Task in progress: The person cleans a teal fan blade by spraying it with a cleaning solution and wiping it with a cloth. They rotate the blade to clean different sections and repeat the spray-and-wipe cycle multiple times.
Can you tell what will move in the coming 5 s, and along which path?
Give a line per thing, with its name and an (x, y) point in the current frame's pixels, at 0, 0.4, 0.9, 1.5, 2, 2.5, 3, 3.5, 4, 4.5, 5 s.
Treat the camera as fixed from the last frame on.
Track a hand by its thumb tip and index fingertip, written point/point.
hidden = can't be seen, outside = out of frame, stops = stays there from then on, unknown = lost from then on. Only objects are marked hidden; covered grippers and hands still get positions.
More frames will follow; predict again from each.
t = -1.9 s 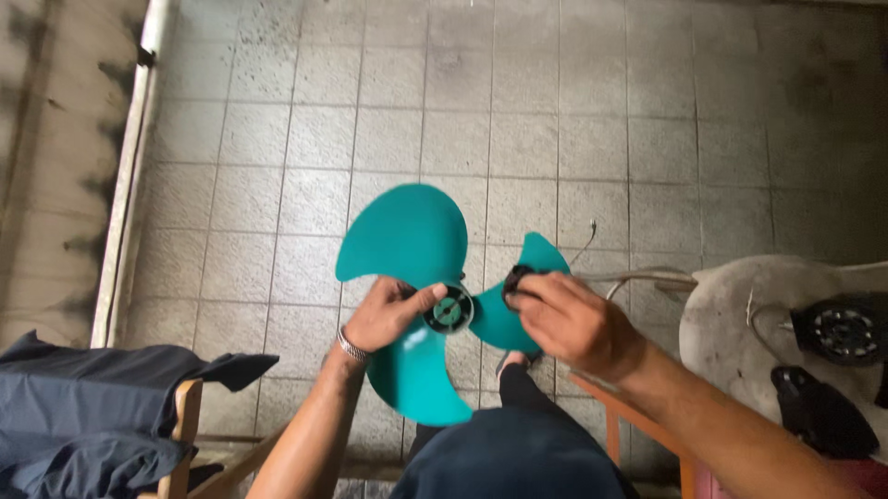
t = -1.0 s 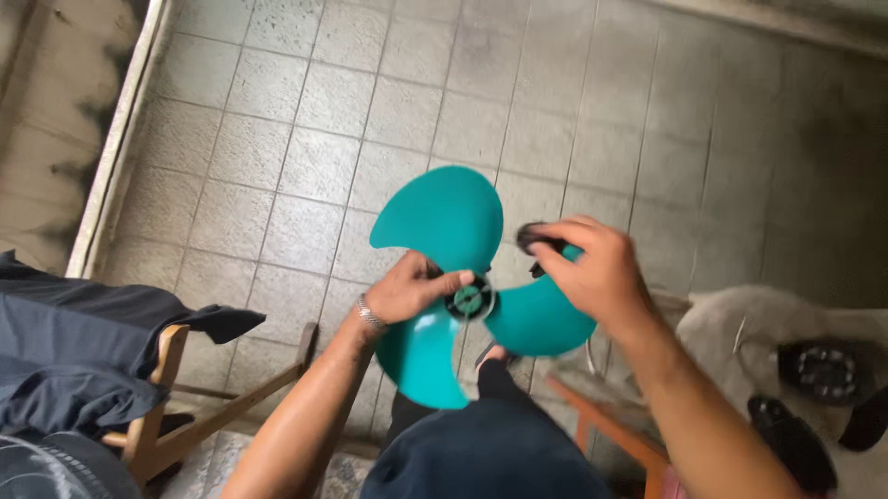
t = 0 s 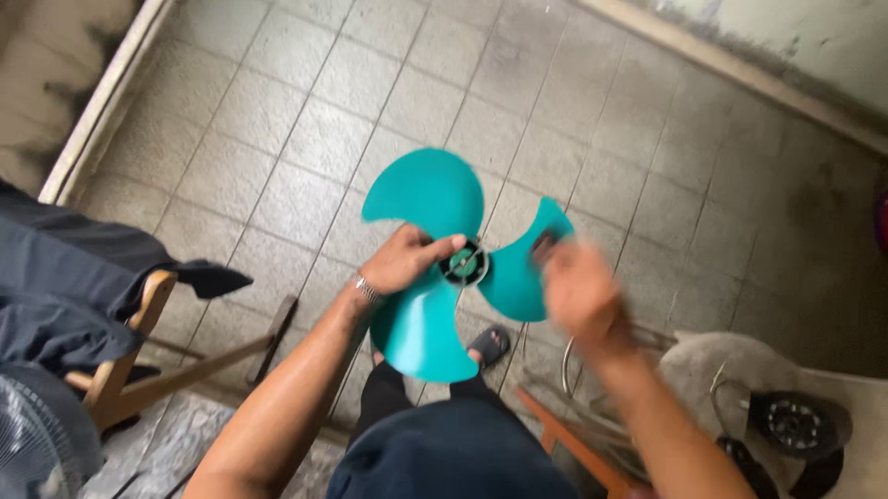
teal three-wing fan blade: (463, 262) (461, 258) (470, 259) (455, 257) (457, 260) (468, 259) (450, 250) (452, 238) (450, 236) (465, 244) (470, 254)
small dark cloth: (545, 247) (560, 220) (553, 219) (563, 232) (574, 235) (576, 190) (557, 234) (562, 221) (530, 245) (572, 194) (559, 195)
left hand: (460, 244)/(445, 267) (455, 239)/(446, 264) (461, 244)/(434, 279) (447, 240)/(441, 265) (448, 239)/(452, 258) (455, 241)/(439, 269) (440, 230)/(447, 246) (434, 224)/(442, 245) (435, 218)/(430, 251) (449, 226)/(455, 242) (456, 236)/(460, 249)
right hand: (552, 264)/(547, 258) (550, 246)/(549, 250) (546, 243)/(541, 231) (560, 252)/(557, 234) (572, 239)/(569, 221) (579, 210)/(578, 197) (554, 255)/(545, 240) (553, 251)/(553, 236) (540, 254)/(543, 253) (568, 222)/(568, 217) (568, 214)/(561, 207)

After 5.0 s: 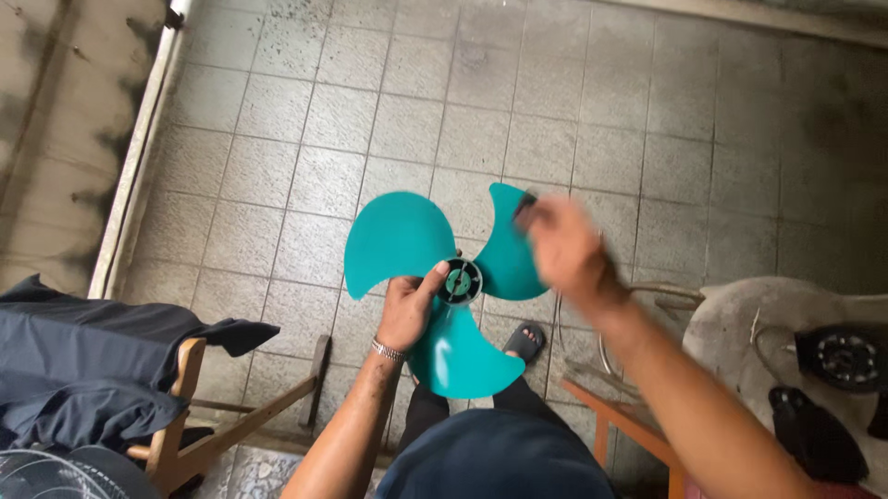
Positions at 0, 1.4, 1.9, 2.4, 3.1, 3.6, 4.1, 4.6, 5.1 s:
teal three-wing fan blade: (459, 281) (459, 281) (455, 278) (435, 273) (417, 242) (433, 260) (439, 258) (436, 260) (436, 266)
small dark cloth: (526, 212) (511, 198) (521, 222) (568, 238) (598, 199) (508, 220) (538, 185) (500, 245) (588, 229)
left hand: (443, 267)/(450, 278) (452, 270)/(427, 299) (451, 263)/(434, 283) (422, 253)/(429, 270) (399, 226)/(418, 234) (416, 247)/(422, 264) (420, 246)/(433, 258) (417, 247)/(434, 257) (421, 251)/(432, 270)
right hand: (538, 228)/(531, 222) (531, 223)/(513, 206) (541, 229)/(518, 221) (561, 243)/(560, 220) (569, 232)/(576, 207) (509, 244)/(496, 228) (522, 223)/(520, 221) (505, 265)/(505, 261) (594, 239)/(599, 210)

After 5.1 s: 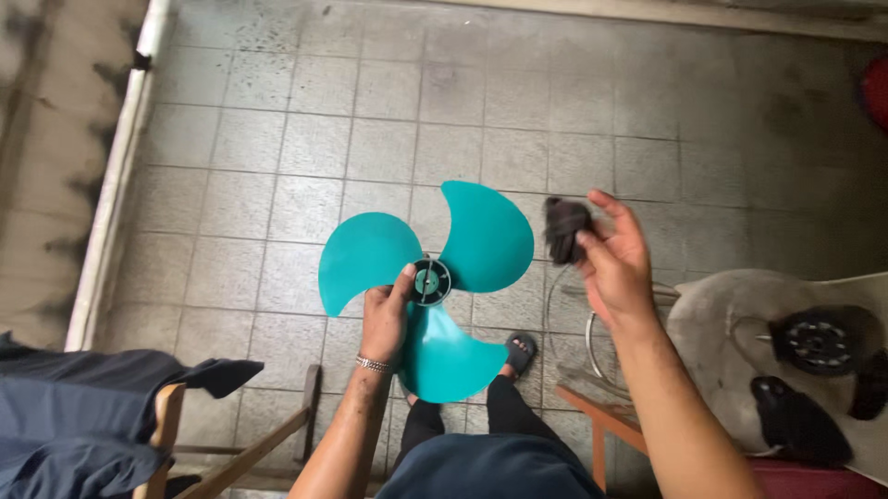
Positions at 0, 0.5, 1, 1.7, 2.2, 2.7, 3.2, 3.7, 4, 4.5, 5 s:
teal three-wing fan blade: (427, 281) (454, 287) (512, 273) (557, 304) (568, 351) (573, 352) (574, 349) (567, 343) (569, 337) (564, 331) (554, 328)
small dark cloth: (565, 229) (544, 238) (612, 271) (770, 478) outside stops
small white tissue wad: hidden hidden hidden (731, 398) (731, 380) (616, 348) (653, 300) (612, 361) (611, 346) (648, 340) (639, 352)
left hand: (411, 268)/(424, 285) (435, 274)/(440, 288) (506, 254)/(506, 267) (562, 285)/(560, 293) (565, 328)/(565, 342) (566, 333)/(571, 346) (564, 331)/(559, 355) (559, 324)/(559, 341) (556, 319)/(558, 336) (549, 316)/(556, 333) (542, 311)/(554, 321)
right hand: (576, 235)/(577, 206) (549, 255)/(543, 236) (569, 295)/(571, 280) (737, 458)/(767, 459) (732, 396)/(734, 388) (646, 356)/(641, 348) (650, 325)/(647, 319) (631, 368)/(629, 352) (627, 357)/(623, 342) (650, 359)/(644, 344) (665, 361)/(662, 343)

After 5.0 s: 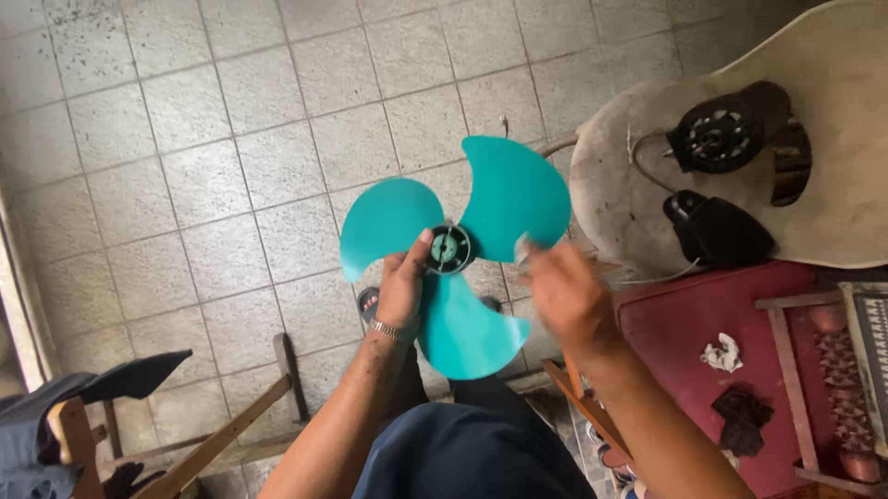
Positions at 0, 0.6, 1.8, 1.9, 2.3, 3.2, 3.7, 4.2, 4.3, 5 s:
teal three-wing fan blade: (445, 248) (455, 254) (456, 249) (457, 248) (456, 244) (453, 267) (448, 266) (442, 263) (435, 268) (415, 243)
small white tissue wad: (523, 249) (525, 222) (476, 218) (474, 229) (487, 233) (496, 191) (500, 172) (505, 163) (511, 178) (525, 257)
left hand: (428, 235)/(445, 241) (436, 240)/(452, 252) (438, 235)/(446, 259) (439, 234)/(449, 254) (437, 234)/(446, 258) (439, 248)/(441, 268) (433, 253)/(444, 257) (427, 247)/(440, 249) (422, 249)/(435, 248) (398, 228)/(418, 228)
right hand: (549, 252)/(539, 234) (540, 228)/(537, 219) (494, 229)/(481, 216) (490, 235)/(477, 223) (507, 232)/(498, 223) (517, 181)/(509, 178) (515, 183)/(500, 167) (525, 176)/(517, 168) (531, 186)/(523, 177) (537, 265)/(533, 253)

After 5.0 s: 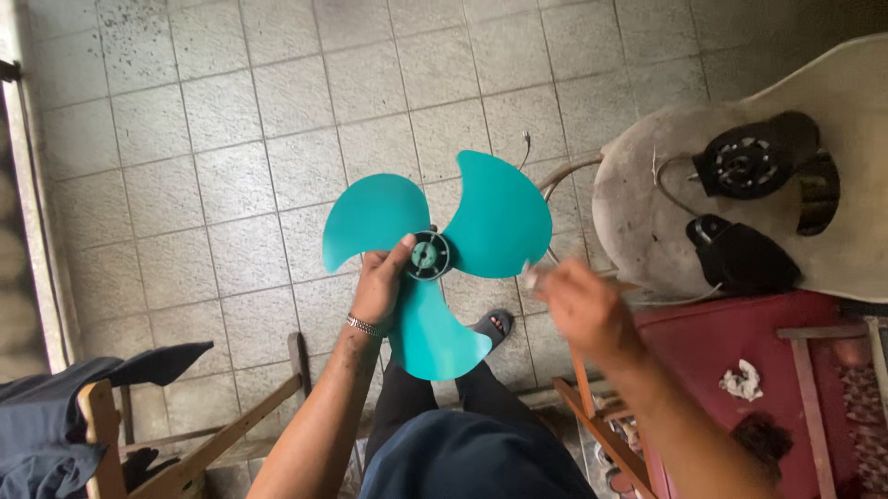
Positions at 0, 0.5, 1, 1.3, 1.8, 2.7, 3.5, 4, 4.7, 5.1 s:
teal three-wing fan blade: (426, 255) (436, 252) (443, 252) (444, 248) (448, 252) (430, 257) (429, 250) (442, 244) (507, 277) (601, 323)
small white tissue wad: (531, 274) (490, 254) (524, 206) (514, 205) (504, 227) (547, 172) (522, 247) (528, 227) (744, 365) (741, 381)
left hand: (411, 240)/(430, 242) (417, 235)/(433, 246) (425, 239)/(437, 256) (425, 237)/(437, 244) (428, 243)/(440, 256) (414, 241)/(433, 242) (411, 234)/(428, 241) (420, 231)/(436, 241) (492, 257)/(507, 265) (594, 300)/(605, 306)
right hand: (543, 283)/(539, 270) (520, 247)/(514, 240) (524, 238)/(518, 231) (515, 253)/(516, 238) (526, 235)/(517, 229) (558, 172)/(544, 163) (530, 254)/(522, 244) (541, 237)/(533, 228) (754, 377)/(760, 375) (779, 429)/(808, 428)

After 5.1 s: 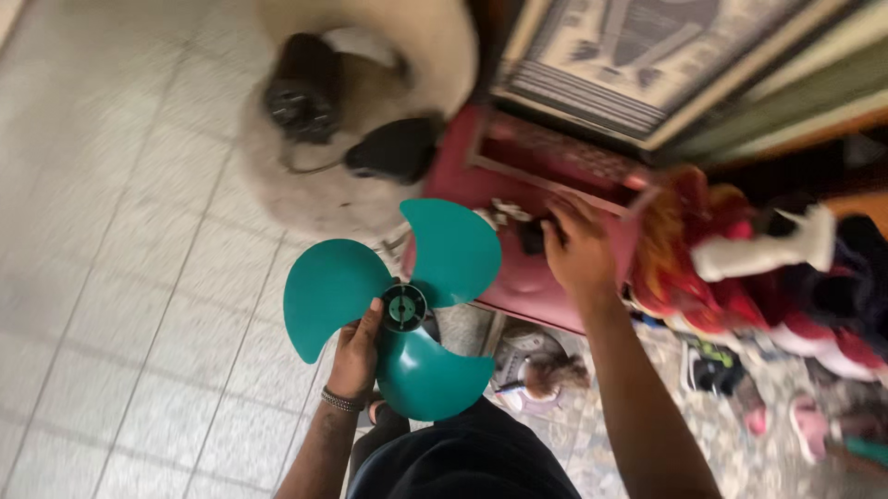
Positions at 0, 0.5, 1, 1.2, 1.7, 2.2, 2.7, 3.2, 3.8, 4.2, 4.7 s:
teal three-wing fan blade: (402, 306) (465, 285) (394, 316) (331, 351) (304, 381) (286, 386) (279, 384) (279, 386) (277, 381) (267, 384) (270, 377)
white spray bottle: (766, 249) (772, 253) (690, 258) (651, 260) (394, 379) (351, 367) (334, 355) (332, 360) (337, 350) (336, 353) (327, 356)
left hand: (376, 303)/(395, 291) (436, 276)/(460, 267) (360, 323)/(384, 308) (310, 375)/(334, 355) (307, 405)/(306, 383) (287, 415)/(280, 399) (291, 409)/(282, 396) (290, 410)/(276, 399) (295, 398)/(276, 392) (289, 398)/(263, 394) (292, 394)/(263, 391)
right hand: (557, 227)/(563, 209) (785, 247)/(812, 233) (675, 188)/(683, 164) (616, 198)/(607, 175) (333, 398)/(319, 383) (281, 408)/(281, 391) (270, 406)/(266, 390) (284, 400)/(280, 387) (290, 388)/(287, 374) (284, 393)/(284, 378) (275, 405)/(267, 390)

